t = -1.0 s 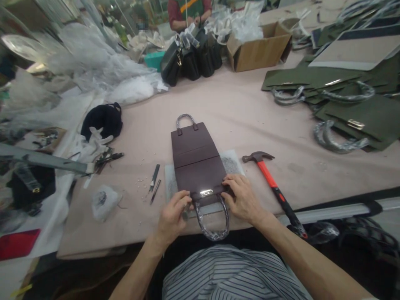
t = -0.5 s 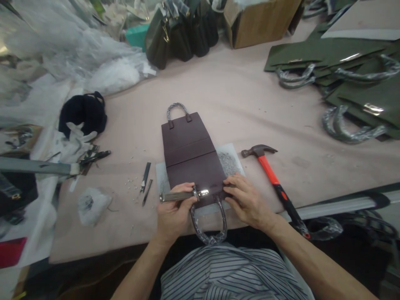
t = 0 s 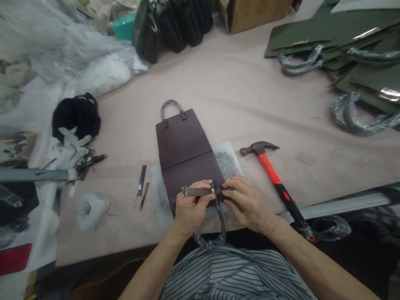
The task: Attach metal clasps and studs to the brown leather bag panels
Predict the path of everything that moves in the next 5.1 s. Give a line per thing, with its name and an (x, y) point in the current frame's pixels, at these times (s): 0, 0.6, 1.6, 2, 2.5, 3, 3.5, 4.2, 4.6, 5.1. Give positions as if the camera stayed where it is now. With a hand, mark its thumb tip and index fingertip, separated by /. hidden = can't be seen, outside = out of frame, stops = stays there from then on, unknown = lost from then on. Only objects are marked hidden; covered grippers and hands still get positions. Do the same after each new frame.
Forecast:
claw hammer with orange and black handle: (276, 181) (276, 181) (276, 181) (276, 181) (276, 181) (279, 189) (347, 276) (300, 187) (280, 176) (280, 176)
silver two-pronged punch: (198, 192) (202, 192) (196, 184) (200, 186) (209, 189) (217, 185) (220, 187) (219, 187) (219, 187) (115, 183)
left hand: (211, 193)/(211, 189) (211, 192)/(213, 190) (210, 190)/(210, 185) (212, 191)/(213, 187) (216, 193)/(218, 190) (219, 193)/(223, 190) (219, 193)/(223, 193) (219, 193)/(223, 193) (221, 193)/(224, 191) (131, 189)/(133, 194)
right hand: (229, 198)/(222, 197) (229, 198)/(223, 197) (235, 206)/(219, 198) (237, 209)/(219, 199) (261, 213)/(253, 202) (271, 195)/(272, 196) outside (299, 191)/(306, 205) (231, 196)/(225, 183) (223, 197)/(219, 188)

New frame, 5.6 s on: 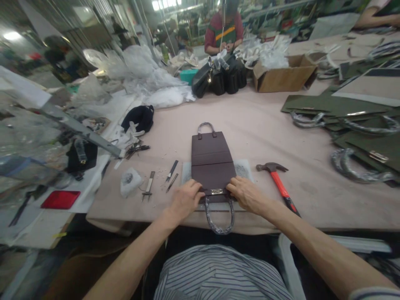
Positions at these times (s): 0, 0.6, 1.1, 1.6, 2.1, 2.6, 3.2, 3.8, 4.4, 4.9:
flat dark metal chisel: (172, 170) (172, 170) (172, 170) (172, 170) (171, 167) (173, 177) (194, 183) (201, 189) (203, 189) (205, 188)
left hand: (199, 191)/(198, 189) (197, 198)/(203, 203) (198, 201)/(206, 200) (175, 178)/(178, 176) (170, 174)/(168, 176) (177, 179)/(177, 177) (200, 187)/(200, 181) (206, 192)/(207, 189) (207, 191)/(208, 189) (209, 190)/(211, 189)
right hand: (234, 191)/(231, 194) (235, 195)/(233, 200) (236, 196)/(228, 198) (228, 198)/(226, 197) stops

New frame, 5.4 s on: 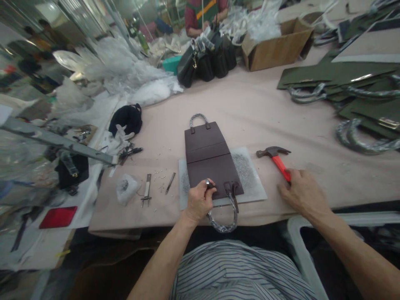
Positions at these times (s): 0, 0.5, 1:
right hand: (281, 181)/(283, 172) (275, 169)/(276, 180) unknown

